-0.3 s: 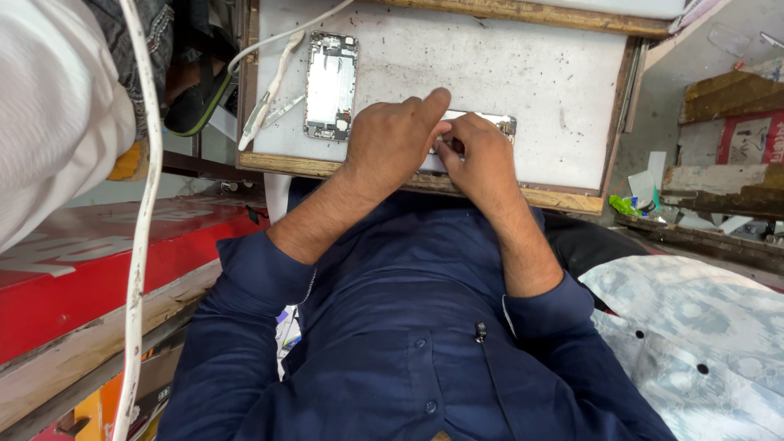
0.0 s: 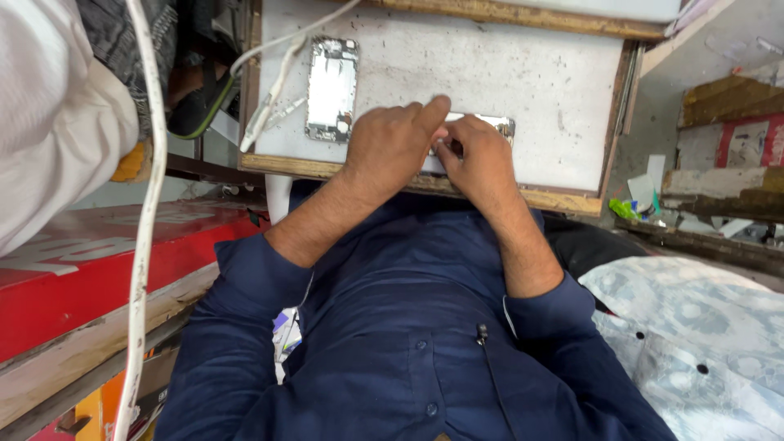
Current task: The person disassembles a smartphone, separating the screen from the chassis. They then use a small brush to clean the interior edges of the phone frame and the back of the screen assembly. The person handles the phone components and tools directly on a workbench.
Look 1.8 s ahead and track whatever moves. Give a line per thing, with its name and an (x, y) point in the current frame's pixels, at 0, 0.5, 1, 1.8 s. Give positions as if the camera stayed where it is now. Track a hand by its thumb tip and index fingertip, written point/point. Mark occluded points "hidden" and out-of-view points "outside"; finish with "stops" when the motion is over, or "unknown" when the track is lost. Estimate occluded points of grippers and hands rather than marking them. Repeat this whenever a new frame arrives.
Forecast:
left hand: (437, 136)/(441, 112) (445, 130)/(445, 113) (443, 137)/(446, 114) (403, 124)/(379, 91)

